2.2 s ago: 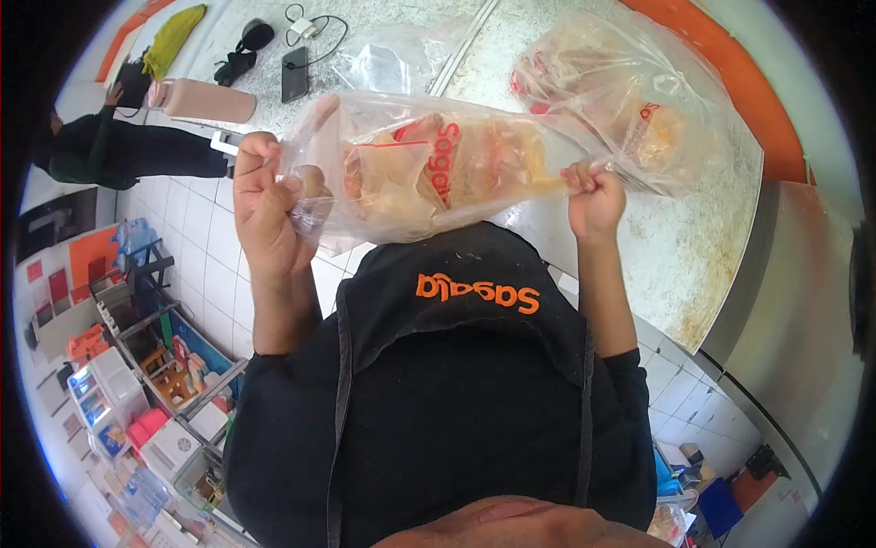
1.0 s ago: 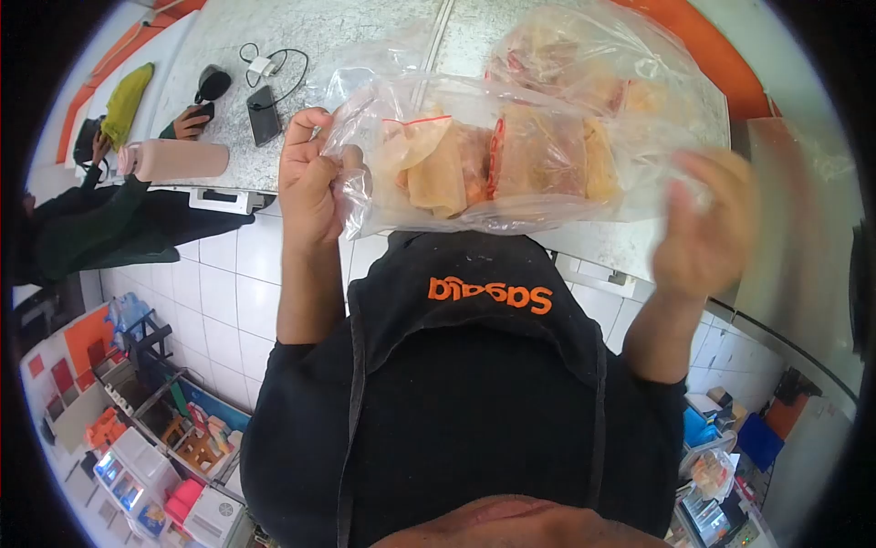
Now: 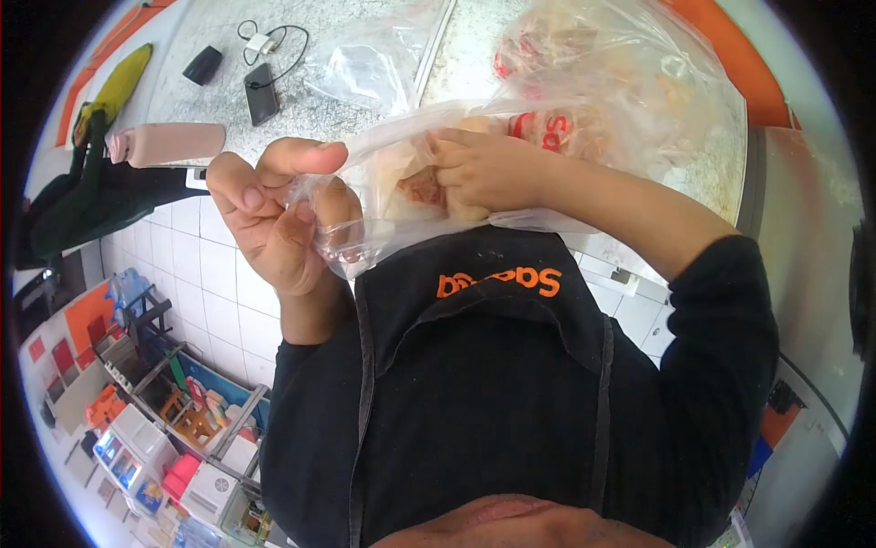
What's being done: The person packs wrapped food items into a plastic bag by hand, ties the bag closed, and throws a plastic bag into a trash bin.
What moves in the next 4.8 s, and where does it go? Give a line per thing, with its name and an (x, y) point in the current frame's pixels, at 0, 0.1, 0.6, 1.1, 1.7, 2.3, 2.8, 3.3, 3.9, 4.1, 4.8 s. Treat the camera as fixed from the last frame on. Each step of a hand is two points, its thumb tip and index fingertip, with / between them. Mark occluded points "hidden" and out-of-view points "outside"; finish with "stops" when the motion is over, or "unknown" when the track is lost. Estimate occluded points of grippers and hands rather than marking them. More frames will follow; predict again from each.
large clear plastic bag: (472, 171) (464, 167) (470, 167) (469, 168) (499, 173) (507, 163) (550, 170) (559, 179) (553, 180) (539, 187) (401, 183)
red-printed food packet: (424, 181) (428, 178) (436, 184) (451, 189) (493, 202) (471, 158) (535, 155) stops
red-printed food packet: (660, 103) (660, 103) (660, 103) (660, 103) (660, 103) (660, 103) (660, 103) (655, 105) (776, 59) hidden (529, 187)
left hand: (310, 207)/(255, 195) (306, 207)/(254, 197) (308, 220)/(260, 211) (288, 224)/(238, 229) (384, 160)/(357, 153) (354, 126)/(346, 115) (396, 165)/(403, 160) (412, 171)/(398, 151) (414, 179)/(391, 141) (387, 177)/(359, 152) (361, 158)/(315, 108)
right hand: (459, 191)/(449, 180) (495, 195)/(492, 188) (426, 162)/(405, 133) (423, 158)/(421, 159) (451, 209)/(472, 170) (506, 204)/(517, 181) (677, 26)/(672, 27) (676, 83)/(678, 82) unknown

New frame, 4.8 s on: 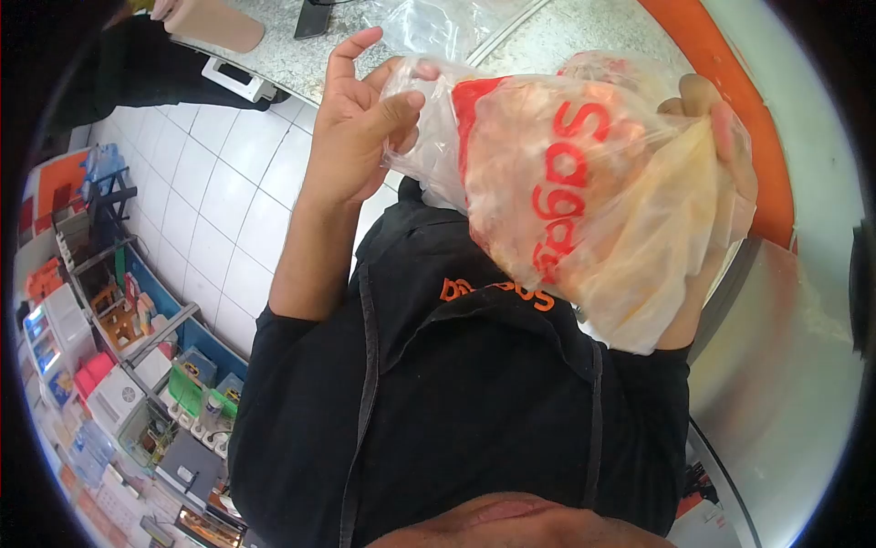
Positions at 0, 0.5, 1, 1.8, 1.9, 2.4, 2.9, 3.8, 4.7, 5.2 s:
large clear plastic bag: (438, 137) (476, 183) (524, 164) (505, 171) (498, 170) (499, 175) (510, 171) (483, 167) (494, 164) (516, 167)
thin knotted plastic bag: (623, 68) (623, 68) (623, 68) (623, 68) (623, 68) (623, 68) (623, 68) (693, 172) (690, 173) (698, 201)
red-printed food packet: (582, 185) (551, 145) (482, 142) (448, 164) (438, 164) (481, 143) stops
left hand: (415, 95)/(388, 31) (442, 184)/(436, 56) (445, 188)/(453, 18) (468, 193)/outside (461, 178)/(446, 5) (404, 181)/(411, 25) (447, 138)/(444, 22) (400, 162)/(391, 144) (462, 173)/(442, 126) (721, 237)/(733, 204)
right hand: (738, 107)/(715, 137) (646, 93)/(611, 76) (484, 118)/(501, 94) (474, 176)/(446, 138) (451, 166)/(433, 133) (660, 233)/(665, 203) (774, 184)/(768, 168) (721, 186)/(717, 184) (709, 219)/(713, 207) (709, 201)/(716, 191)

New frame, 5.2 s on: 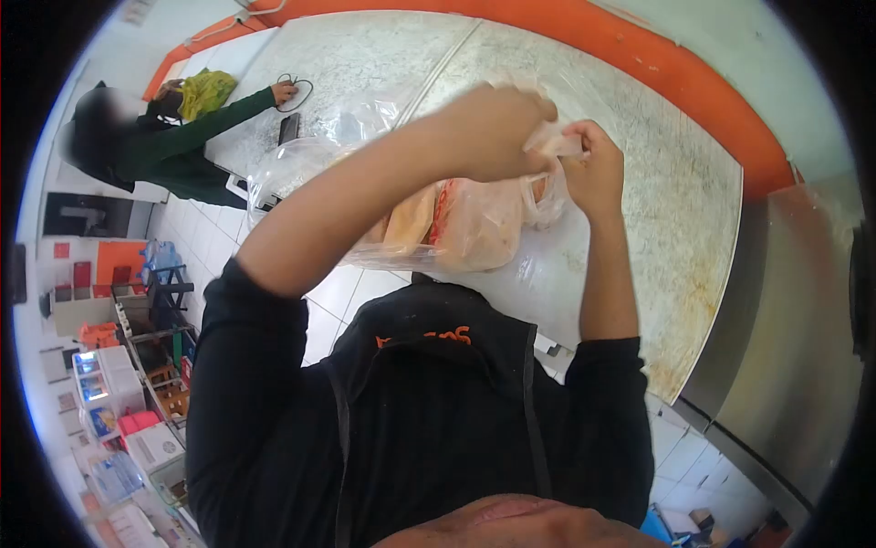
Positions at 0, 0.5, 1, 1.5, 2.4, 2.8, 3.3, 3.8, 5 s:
large clear plastic bag: (418, 219) (418, 219) (418, 219) (418, 219) (362, 205) (406, 209) (363, 205) (395, 210) (474, 226)
thin knotted plastic bag: (541, 151) (554, 156) (537, 168) (498, 122) (498, 122) (498, 122) (498, 122) (498, 122) (550, 149)
red-printed food packet: (543, 192) (555, 171) (543, 54) (527, 91) (409, 204) (381, 221) (382, 203) (319, 209) (396, 181)
left hand: (545, 157)/(544, 118) (567, 148)/(567, 143) outside unknown
right hand: (565, 146)/(567, 130) (589, 205)/(593, 192) (552, 223)/(559, 190) (576, 173)/(560, 104) (365, 224)/(396, 145) (327, 193)/(371, 156) (326, 230)/(326, 188) (526, 183)/(530, 185) (575, 113)/(571, 111)

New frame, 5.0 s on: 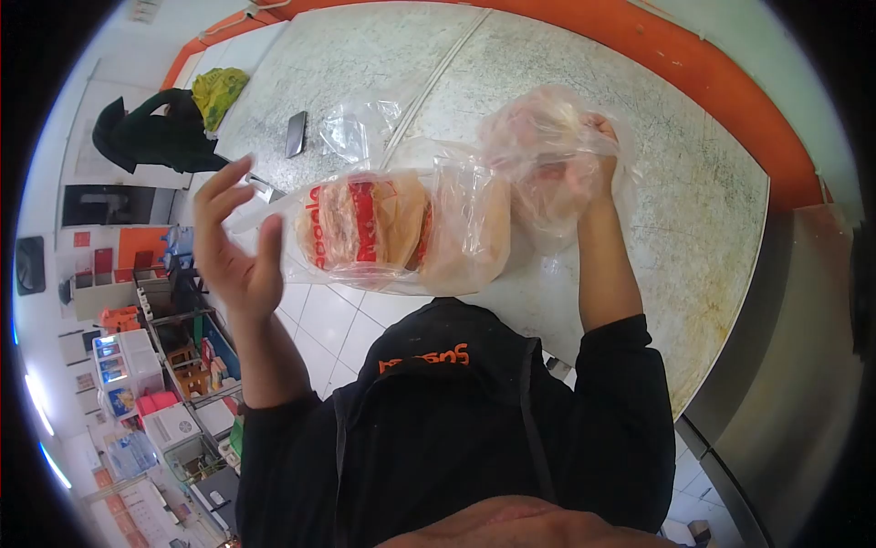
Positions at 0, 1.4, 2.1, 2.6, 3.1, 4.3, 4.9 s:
thin knotted plastic bag: (550, 158) (612, 212) (599, 201) (641, 240) (616, 227) (577, 219) (588, 206)
red-printed food packet: (554, 158) (623, 201) (587, 189) (633, 262) (613, 241) (591, 250) (626, 212)
left hand: (271, 206)/(249, 184) (621, 193)/(650, 160) (613, 105)/(601, 136) (656, 257)/(632, 212) (622, 204)/(629, 176) (558, 170)/(555, 167) (570, 131)/(582, 136)
right hand: (579, 118)/(575, 115) (666, 219)/(672, 219) (569, 253)/(574, 247) (623, 258)/(668, 215) (643, 240)/(656, 219) (693, 312)/(658, 302) (736, 330)/(724, 283)

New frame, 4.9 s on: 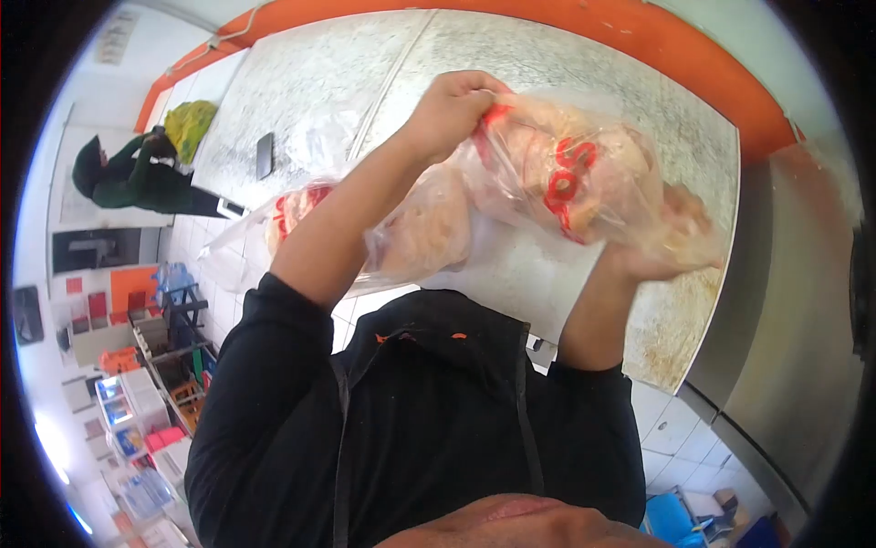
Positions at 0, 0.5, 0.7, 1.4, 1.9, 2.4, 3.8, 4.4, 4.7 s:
large clear plastic bag: (390, 230) (390, 230) (390, 230) (351, 226) (273, 279) (276, 325) hidden (352, 225) (352, 229)
thin knotted plastic bag: (534, 171) (540, 173) (494, 190) (492, 150) stops
red-printed food packet: (575, 171) (549, 175) (595, 175) (533, 123) (383, 208) (369, 189) hidden (404, 222) (417, 220)
left hand: (501, 102)/(515, 104) (487, 109)/(495, 103) (481, 144)/(486, 126) (245, 265)/(230, 254) (202, 232)/(209, 214) (238, 345)/(226, 316) unknown
right hand: (717, 273)/(692, 223) (635, 221)/(656, 183) (715, 250)/(707, 195) (555, 189)/(550, 112) (351, 213)/(355, 187) (347, 232)/(361, 204) unknown

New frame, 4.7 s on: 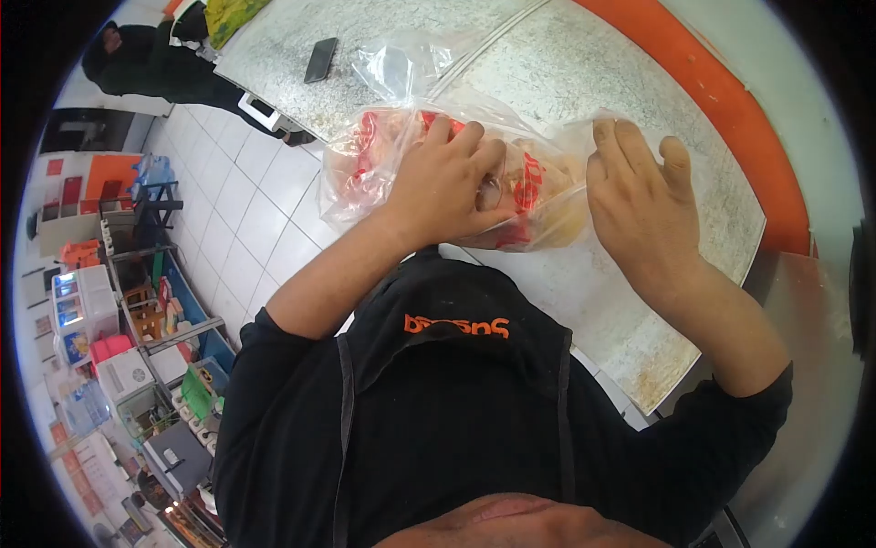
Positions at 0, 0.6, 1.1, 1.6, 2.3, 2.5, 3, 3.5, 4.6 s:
thin knotted plastic bag: (589, 134) (589, 134) (589, 134) (635, 206) (635, 234) (665, 271) (657, 311) (638, 311) (615, 338)
red-printed food packet: (370, 153) (395, 162) (398, 152) stops
red-printed food packet: (513, 192) (502, 184) (495, 179) stops
red-printed food packet: hidden (626, 180) (626, 180) (626, 180) (632, 230) (663, 269) (650, 317) (632, 304) (626, 342)
left hand: (505, 207)/(498, 146) (416, 114)/(427, 83) (283, 90)/(293, 64) (336, 155)/(334, 152) (581, 320)/(600, 309) (596, 336)/(631, 288) (602, 296)/(616, 271) (596, 289)/(601, 269) (577, 285)/(598, 273)
right hand: (614, 175)/(618, 171) (661, 232)/(676, 235) (712, 175)/(704, 172) (635, 199)/(638, 181) (641, 234)/(644, 224) (678, 260)/(674, 243) (684, 310)/(682, 296) (694, 396)/(696, 375) (654, 348)/(649, 336)

